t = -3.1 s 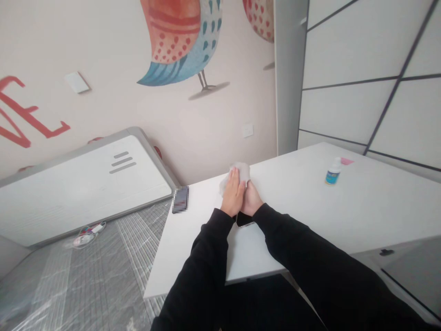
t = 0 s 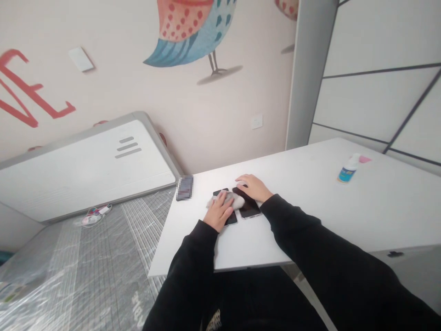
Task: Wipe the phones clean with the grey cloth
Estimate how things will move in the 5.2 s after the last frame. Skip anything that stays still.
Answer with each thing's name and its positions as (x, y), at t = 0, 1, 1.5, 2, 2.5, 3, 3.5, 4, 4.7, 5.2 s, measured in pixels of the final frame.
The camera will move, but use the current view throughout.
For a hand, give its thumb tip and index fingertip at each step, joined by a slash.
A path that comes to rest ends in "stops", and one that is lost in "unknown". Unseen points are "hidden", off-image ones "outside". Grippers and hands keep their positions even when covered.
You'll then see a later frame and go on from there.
grey cloth: (229, 200) (209, 210) stops
lilac phone with black screen: (247, 203) (259, 196) (244, 185) (217, 199) (219, 201) (217, 201) (213, 192) stops
clear phone case: (248, 207) (261, 199) (247, 190) (228, 200) (230, 202) (229, 202) (224, 192) stops
left hand: (230, 204)/(230, 195) (270, 211)/(251, 196) (246, 199)/(239, 176) (218, 196)/(227, 181) (218, 199)/(229, 182) (218, 199)/(228, 181) (216, 194)/(221, 175) (217, 196)/(224, 176) (216, 196)/(223, 176) (222, 196)/(223, 175)
right hand: (235, 186)/(233, 183) (257, 183)/(259, 187) (251, 171)/(254, 182) (239, 193)/(234, 191) (242, 199)/(233, 194) (241, 198)/(232, 193) (237, 197)/(231, 185) stops

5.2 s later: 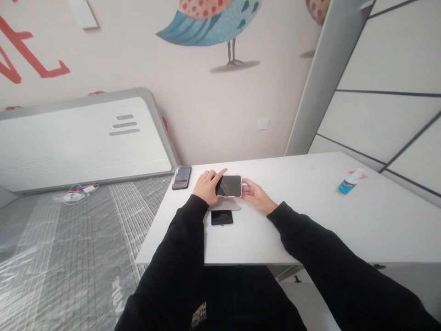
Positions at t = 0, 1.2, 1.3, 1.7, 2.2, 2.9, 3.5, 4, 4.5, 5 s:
grey cloth: (226, 204) (226, 204) (226, 204) (226, 204) (226, 204) (215, 188) (252, 177) (253, 175) (238, 172) (219, 168)
lilac phone with black screen: (228, 186) (222, 181) (221, 179) (196, 175) (203, 178) (191, 174) (212, 177) (227, 186) (219, 182) (215, 177)
clear phone case: (229, 188) (230, 190) (230, 189) (238, 187) (254, 195) stops
left hand: (222, 192)/(226, 170) (228, 190)/(228, 174) (227, 189)/(226, 174) (192, 162)/(203, 164) (202, 174)/(209, 171) (176, 166)/(192, 163) (201, 164)/(222, 165) (220, 173)/(237, 180) (208, 169)/(222, 170) (213, 173)/(226, 165)
right hand: (236, 197)/(234, 184) (238, 193)/(232, 183) (238, 192)/(232, 183) (251, 180)/(246, 179) (249, 179)/(247, 175) (216, 181)/(218, 183) (253, 164)/(245, 166) (239, 166)/(229, 178) unknown

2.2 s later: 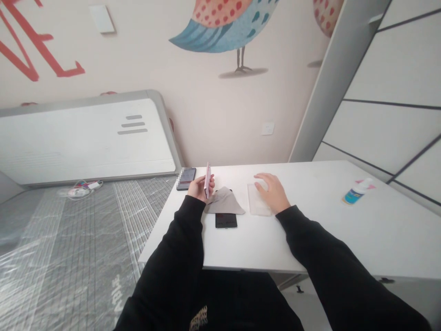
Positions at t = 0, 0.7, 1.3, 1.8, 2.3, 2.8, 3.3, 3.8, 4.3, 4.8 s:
grey cloth: (225, 201) (225, 191) (260, 182) (263, 179) (250, 176) (233, 172) (217, 178) (243, 176) hidden hidden
lilac phone with black screen: (207, 180) (196, 176) (218, 179) (232, 189) (224, 185) (220, 180) (222, 182) (221, 180) (220, 177) (226, 174)
left hand: (207, 176)/(214, 173) (182, 167)/(198, 164) (207, 166)/(228, 168) (225, 176)/(242, 184) (213, 172)/(228, 173) (219, 175)/(232, 168) (220, 179)/(237, 174) (225, 190)/(236, 179) (221, 179)/(235, 168) (225, 179)/(236, 166)
right hand: (254, 183)/(252, 180) (221, 184)/(223, 186) (258, 168)/(250, 171) (245, 170)/(235, 181) unknown

